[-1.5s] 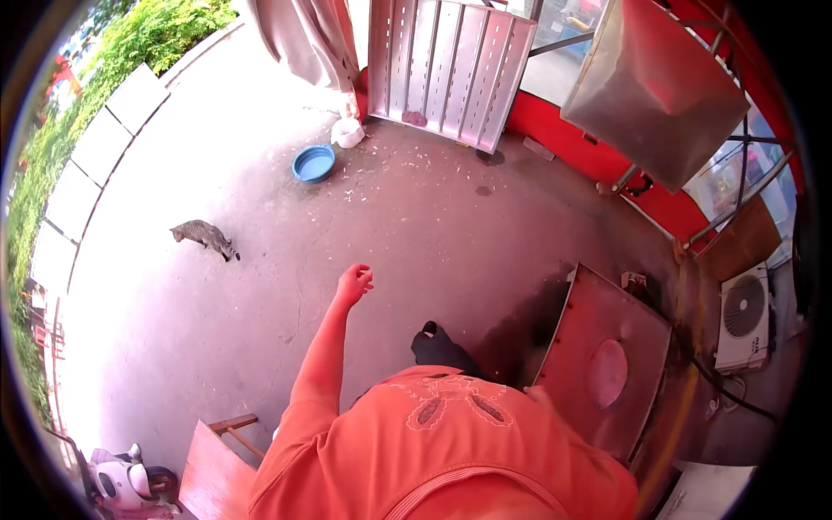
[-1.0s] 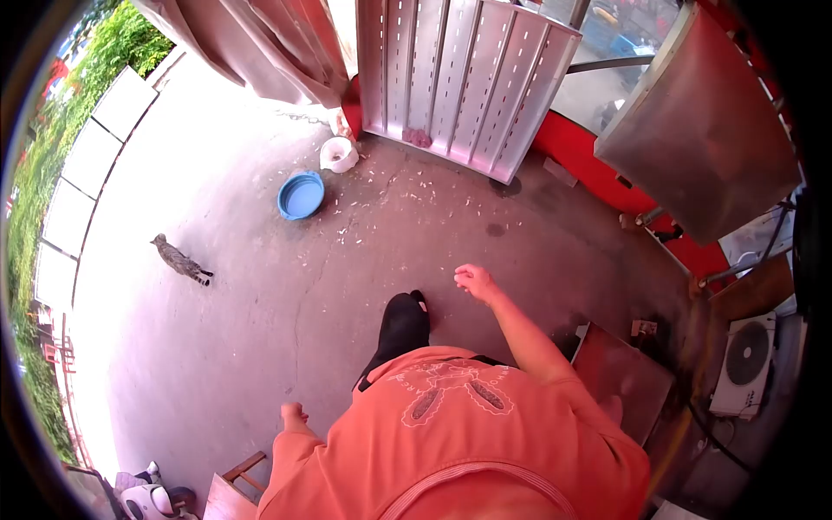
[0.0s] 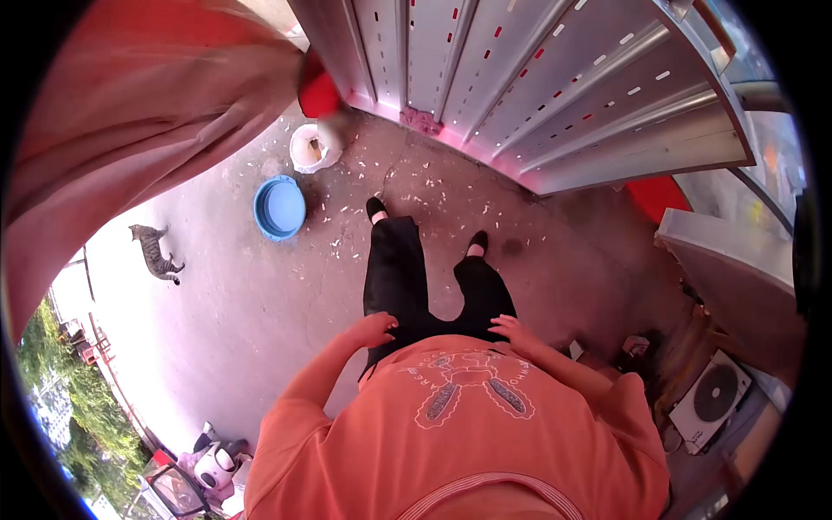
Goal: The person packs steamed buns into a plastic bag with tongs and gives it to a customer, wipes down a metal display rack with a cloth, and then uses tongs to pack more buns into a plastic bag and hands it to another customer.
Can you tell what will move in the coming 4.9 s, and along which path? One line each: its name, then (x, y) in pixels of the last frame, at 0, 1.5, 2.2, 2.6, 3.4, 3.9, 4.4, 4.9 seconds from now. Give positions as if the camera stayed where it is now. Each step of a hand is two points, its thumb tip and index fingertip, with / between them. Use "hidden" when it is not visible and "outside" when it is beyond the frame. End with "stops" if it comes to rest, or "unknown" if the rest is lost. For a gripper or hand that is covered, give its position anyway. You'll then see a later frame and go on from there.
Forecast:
purple cleaning cloth: (420, 121) (411, 146) (427, 140) (421, 145) (357, 112) (355, 103) (362, 111) (361, 101)
left hand: (390, 336)/(391, 325) (408, 143)/(413, 139) (410, 127)/(416, 119) (416, 124)/(427, 124) (354, 105)/(350, 103) (357, 99)/(355, 98) (364, 105)/(366, 100) (366, 101)/(363, 99)
right hand: (496, 346)/(491, 331) (436, 151)/(433, 145) (438, 147)/(446, 145) (424, 128)/(425, 121) (391, 131)/(391, 119) (412, 152)/(412, 146) (435, 135)/(437, 131) (432, 135)/(435, 129)

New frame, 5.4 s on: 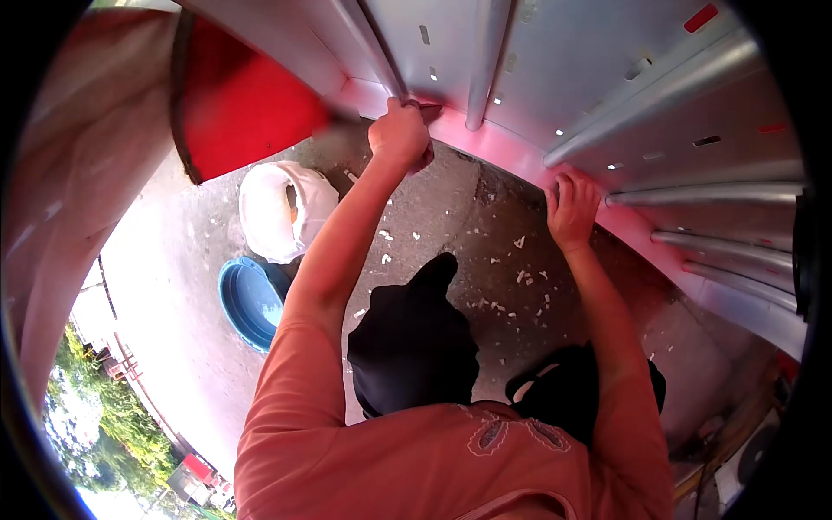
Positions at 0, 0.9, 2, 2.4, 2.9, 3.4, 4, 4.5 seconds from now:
purple cleaning cloth: (419, 135) (421, 135) (497, 177) (526, 182) (549, 195) (525, 173) (529, 168) (523, 166)
left hand: (416, 120)/(408, 117) (425, 121)/(430, 107) (500, 166)/(503, 150) (544, 178)/(538, 171) (557, 196)/(561, 186) (526, 173)/(519, 160) (519, 175)/(533, 166) (535, 178)/(538, 166)
right hand: (550, 190)/(562, 177) (552, 193)/(564, 179) (550, 201)/(565, 184) (571, 199)/(568, 191) (595, 245)/(583, 234) (594, 242)/(586, 234) (592, 245)/(586, 239) (590, 248)/(583, 243)

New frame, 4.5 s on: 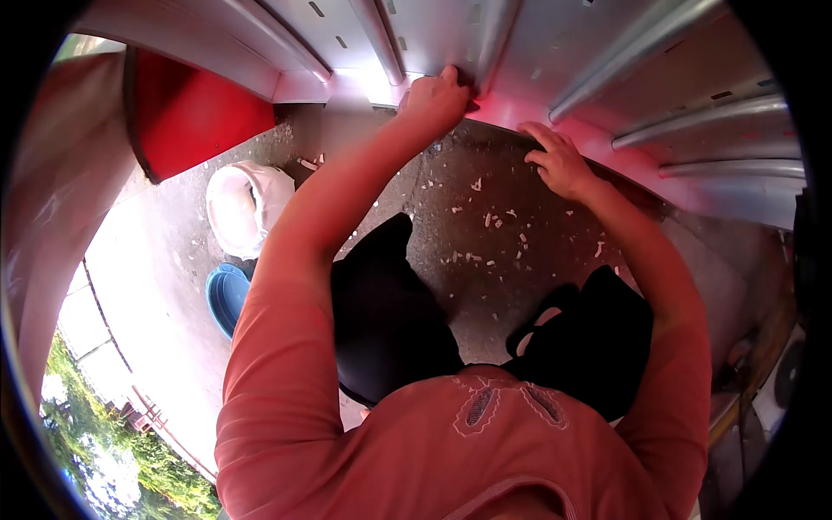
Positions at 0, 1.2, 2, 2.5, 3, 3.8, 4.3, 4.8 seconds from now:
purple cleaning cloth: (449, 101) (428, 97) (330, 97) (387, 182) (345, 108) (367, 117) (405, 137) (428, 129)
left hand: (462, 109)/(464, 98) (429, 109)/(432, 99) (342, 82)/(340, 78) (390, 158)/(404, 144) (349, 84)/(336, 82) (362, 96)/(364, 83) (410, 119)/(402, 105) (452, 110)/(434, 94)
right hand: (544, 165)/(534, 163) (548, 162)/(537, 158) (533, 153)/(528, 144) stops

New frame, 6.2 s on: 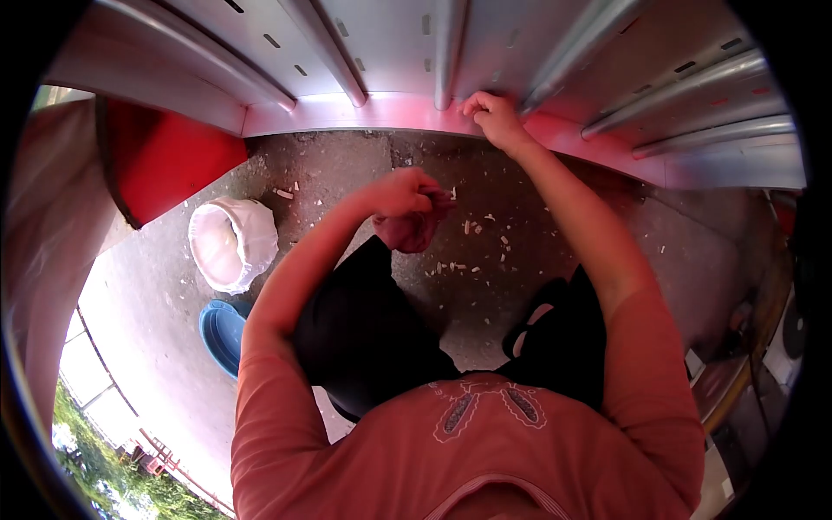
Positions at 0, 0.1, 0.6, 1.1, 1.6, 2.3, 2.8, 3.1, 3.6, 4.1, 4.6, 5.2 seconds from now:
purple cleaning cloth: (415, 221) (410, 217) (366, 180) (364, 194) (356, 202) (308, 130) (342, 142) (364, 164) (335, 166) (308, 146) (295, 172) (412, 191)
left hand: (426, 205)/(435, 196) (419, 202)/(429, 192) (372, 159)/(381, 145) (367, 175)/(376, 161) (362, 184)/(371, 173) (298, 113)/(296, 101) (326, 126)/(332, 113) (358, 140)/(358, 138) (321, 149)/(327, 137) (310, 126)/(310, 116) (292, 141)/(298, 135) (424, 175)/(428, 169)
right hand: (471, 123)/(464, 116) (465, 132)/(459, 134) (431, 185)/(414, 172) (507, 137)/(506, 126) (481, 138)/(487, 133) (440, 188)/(446, 186) (443, 188)/(445, 189) (433, 197)/(435, 194) (396, 200)/(392, 185) (420, 188)/(417, 193) (423, 192)/(421, 196) (471, 240)/(470, 229)

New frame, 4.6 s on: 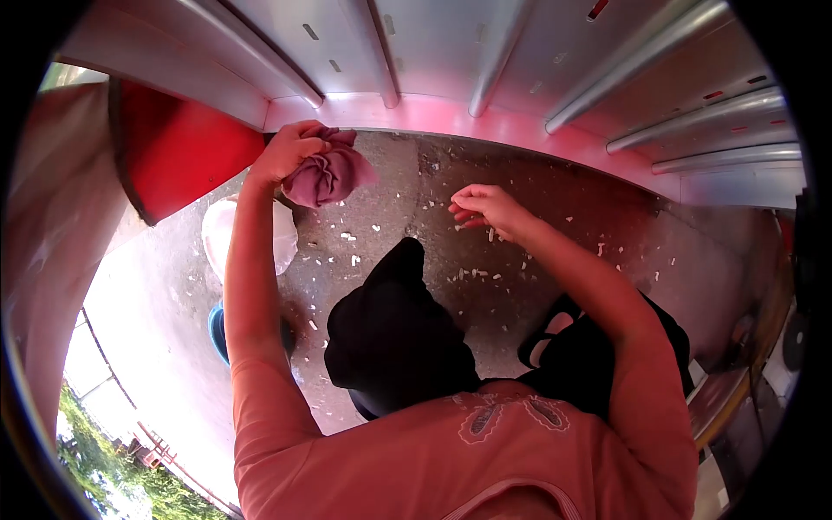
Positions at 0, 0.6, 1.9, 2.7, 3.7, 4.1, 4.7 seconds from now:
purple cleaning cloth: (326, 172) (454, 199) (539, 270) hidden hidden hidden hidden
left hand: (326, 140)/(330, 134) (467, 184)/(469, 177) (523, 274)/(498, 247) unknown
right hand: (456, 198)/(452, 202) (501, 248)/(499, 238) (501, 370)/(486, 348) (754, 423)/(745, 412) unknown

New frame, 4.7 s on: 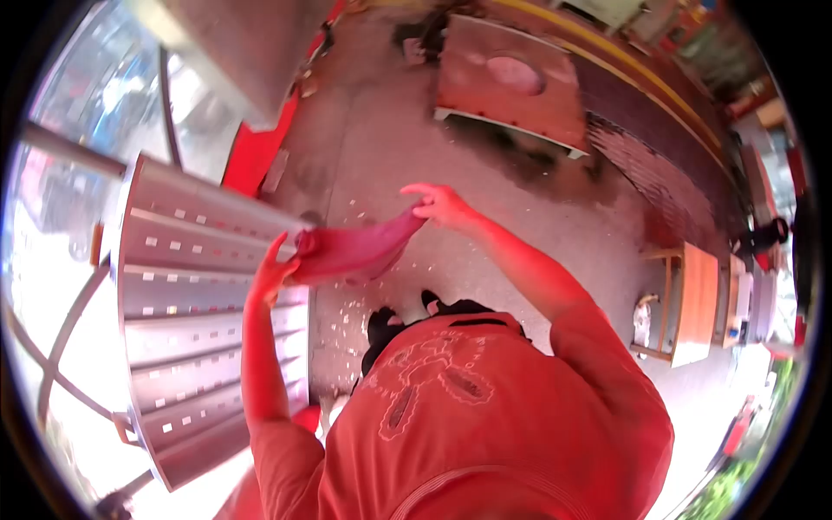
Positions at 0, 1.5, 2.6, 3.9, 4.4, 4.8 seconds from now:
purple cleaning cloth: (354, 251) (505, 199) (500, 269) (563, 253) (574, 270) (560, 241)
left hand: (295, 259)/(284, 234) (381, 154)/(412, 154) (450, 246)/(454, 226) (578, 241)/(576, 242) (589, 263)/(585, 262) (572, 232)/(568, 231)
right hand: (419, 214)/(405, 194) (599, 224)/(573, 213) (545, 272)/(548, 267) (403, 447)/(385, 455) (381, 456)/(370, 452) (422, 465)/(409, 462)

